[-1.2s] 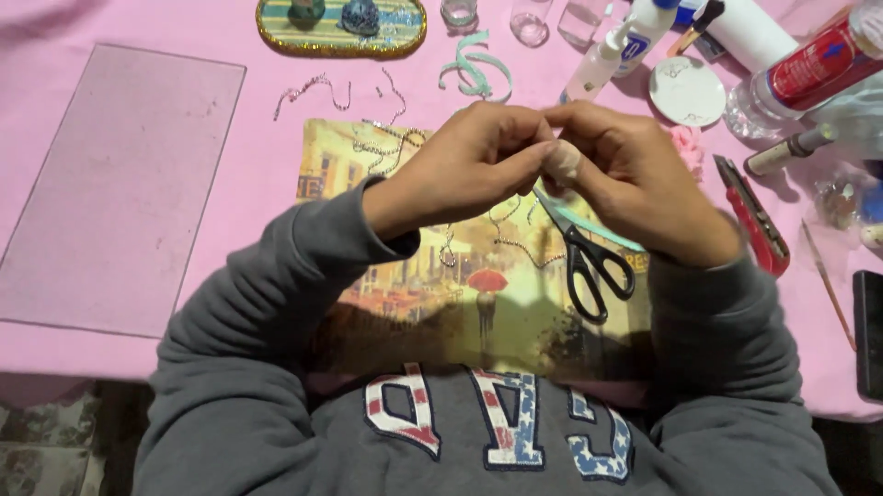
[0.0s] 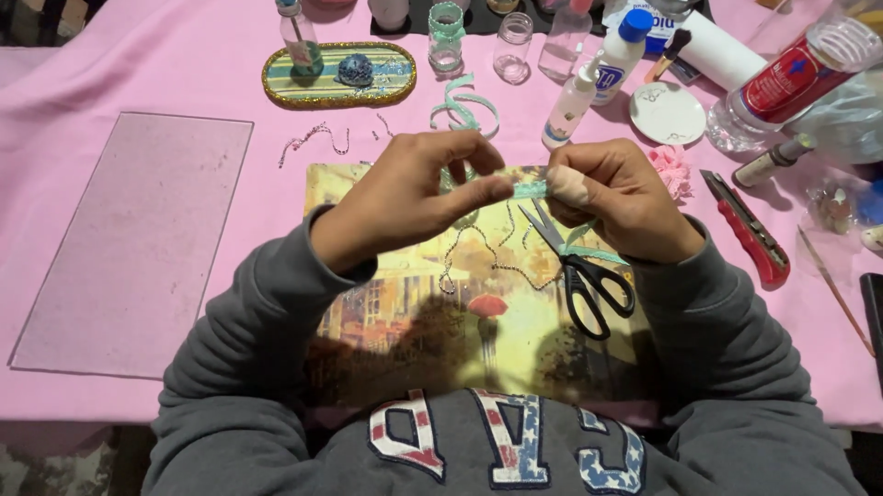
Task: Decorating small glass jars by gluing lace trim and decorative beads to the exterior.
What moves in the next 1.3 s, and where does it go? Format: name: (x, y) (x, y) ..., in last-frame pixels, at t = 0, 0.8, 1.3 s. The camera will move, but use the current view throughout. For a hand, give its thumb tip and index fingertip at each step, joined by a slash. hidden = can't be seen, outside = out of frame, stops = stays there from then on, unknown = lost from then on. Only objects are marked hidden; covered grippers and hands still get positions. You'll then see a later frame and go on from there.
short mint green lace trim: (530, 189) (506, 230) (515, 220)
left hand: (508, 182)/(504, 169) (53, 382)/(70, 414) (513, 207)/(537, 191)
right hand: (549, 174)/(557, 206) (519, 213)/(524, 240) (532, 207)/(530, 222)

